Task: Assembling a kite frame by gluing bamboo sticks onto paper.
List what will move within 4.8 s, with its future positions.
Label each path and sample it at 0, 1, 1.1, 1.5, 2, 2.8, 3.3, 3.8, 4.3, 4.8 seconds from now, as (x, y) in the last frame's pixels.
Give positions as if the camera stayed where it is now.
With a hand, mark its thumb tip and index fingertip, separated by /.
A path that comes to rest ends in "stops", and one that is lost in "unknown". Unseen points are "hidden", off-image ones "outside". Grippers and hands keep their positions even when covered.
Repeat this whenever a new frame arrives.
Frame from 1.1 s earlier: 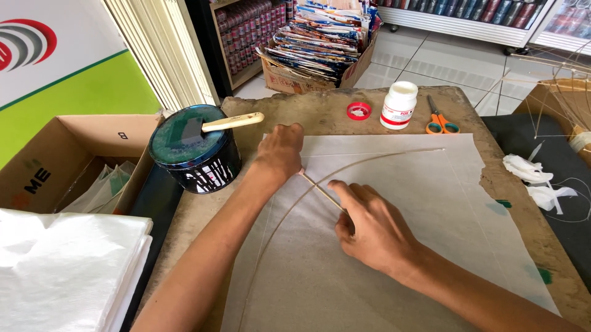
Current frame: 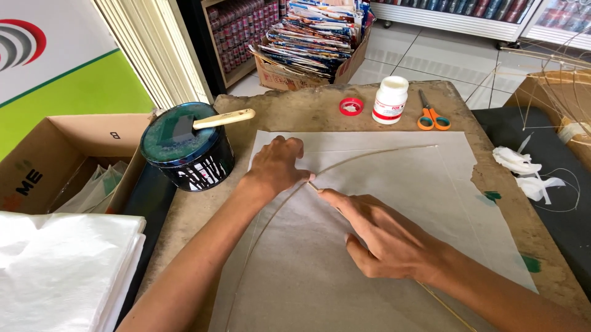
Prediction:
left hand: (314, 178)/(299, 160) (290, 165)/(300, 163) (286, 166)/(297, 158) (273, 160)/(288, 149) (268, 158)/(281, 144) (280, 174)/(292, 167) (300, 195)/(317, 187) (331, 221)/(349, 214) (346, 241)/(369, 236) (357, 263)/(384, 249)
right hand: (354, 237)/(318, 192) (339, 225)/(307, 181) (334, 218)/(303, 178) (320, 210)/(290, 168) (316, 197)/(282, 156) (340, 215)/(300, 172) (384, 240)/(338, 192) (416, 267)/(367, 215) (426, 276)/(377, 231) (466, 310)/(422, 268)

